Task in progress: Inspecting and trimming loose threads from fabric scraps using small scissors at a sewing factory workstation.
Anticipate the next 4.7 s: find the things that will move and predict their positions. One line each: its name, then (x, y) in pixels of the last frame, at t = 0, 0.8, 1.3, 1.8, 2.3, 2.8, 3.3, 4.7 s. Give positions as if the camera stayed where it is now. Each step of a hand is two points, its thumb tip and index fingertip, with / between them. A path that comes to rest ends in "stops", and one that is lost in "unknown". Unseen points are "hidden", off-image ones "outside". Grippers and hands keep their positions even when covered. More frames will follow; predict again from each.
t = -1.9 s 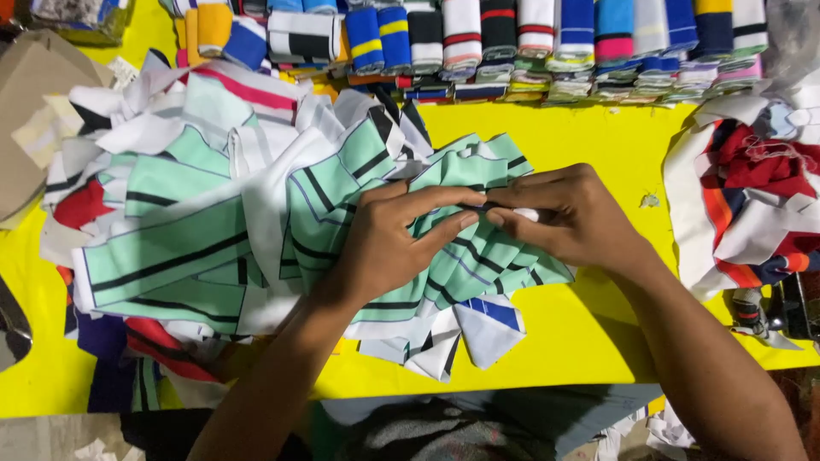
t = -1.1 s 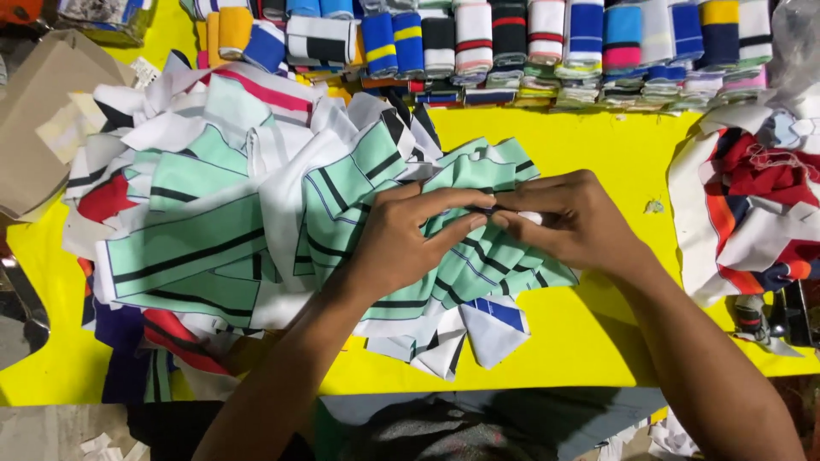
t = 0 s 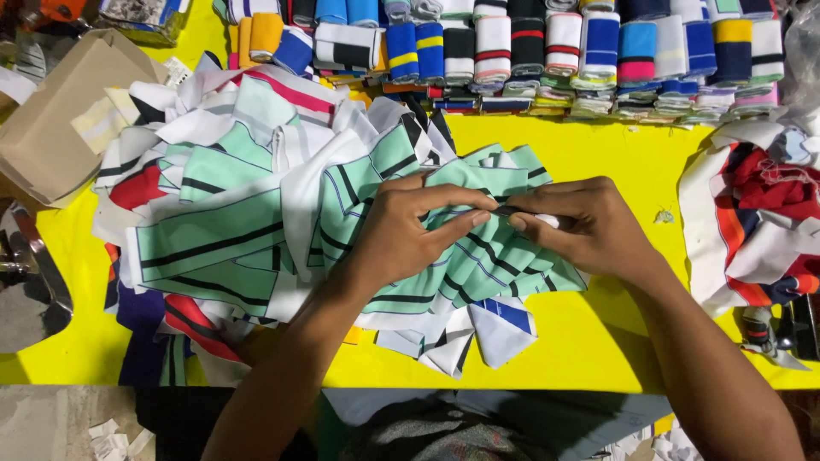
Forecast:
left hand: (478, 214)/(492, 206) (485, 217)/(496, 206) (488, 214)/(502, 202) (490, 216)/(504, 204) (490, 214)/(506, 196) (485, 209)/(499, 202) stops

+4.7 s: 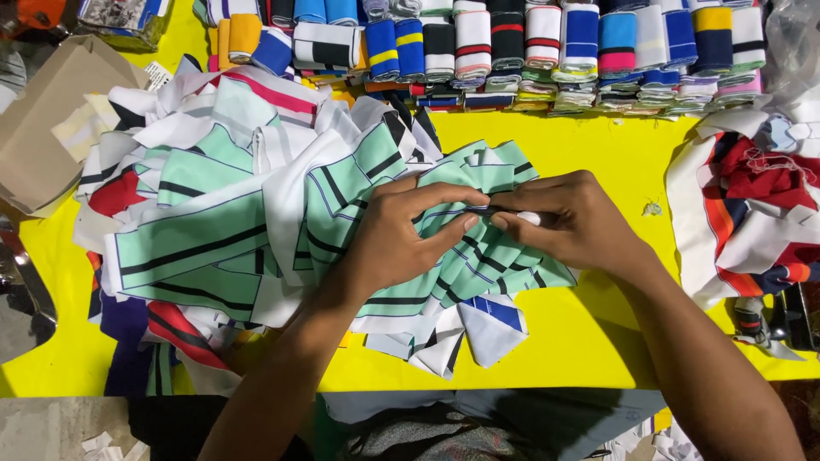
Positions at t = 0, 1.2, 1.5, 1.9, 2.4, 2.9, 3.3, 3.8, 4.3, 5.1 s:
left hand: (471, 216)/(486, 198) (462, 217)/(485, 198) (465, 217)/(489, 196) (446, 203)/(475, 205) (461, 213)/(477, 195) (448, 205)/(474, 200) (458, 210)/(474, 199) stops

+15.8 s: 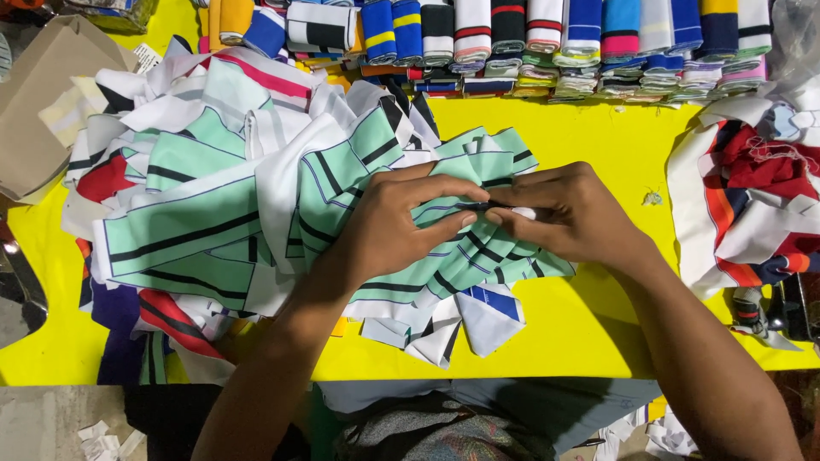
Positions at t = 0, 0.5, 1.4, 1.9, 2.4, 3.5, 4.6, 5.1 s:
left hand: (471, 214)/(488, 198) (469, 217)/(487, 197) (459, 202)/(475, 201) (467, 211)/(477, 196) stops

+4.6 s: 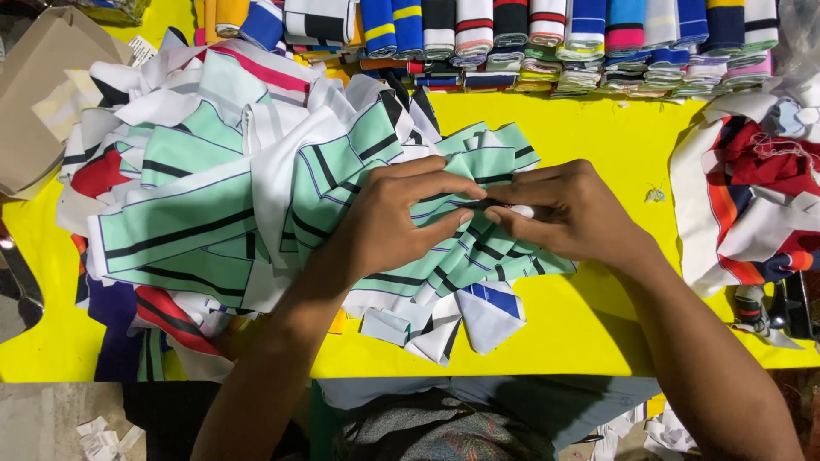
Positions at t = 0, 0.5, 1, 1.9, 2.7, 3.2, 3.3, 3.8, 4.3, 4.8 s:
small thread snips with white handle: (515, 209) (516, 208) (517, 209) (523, 202) (555, 184) (557, 175) (553, 175) (550, 174) (550, 172) (557, 150)
mint green fabric strip with black stripes: (446, 245) (447, 245) (447, 246) (436, 222) (498, 202) (458, 213) (456, 213) (454, 235) (457, 238) (450, 231)
left hand: (468, 211)/(484, 197) (469, 210)/(488, 195) (468, 212)/(488, 195) (426, 181)/(447, 136) (488, 194)/(514, 168) (461, 182)/(447, 177) (452, 175)/(459, 138) (476, 205)/(476, 189) (482, 205)/(493, 196) (476, 197)/(489, 188)
right hand: (491, 215)/(475, 197) (490, 217)/(475, 200) (491, 216)/(475, 200) (500, 216)/(488, 190) (506, 201)/(503, 191) (512, 184)/(523, 186) (507, 183)/(514, 182) (509, 185)/(502, 169) (506, 179)/(498, 161) (521, 155)/(517, 116)

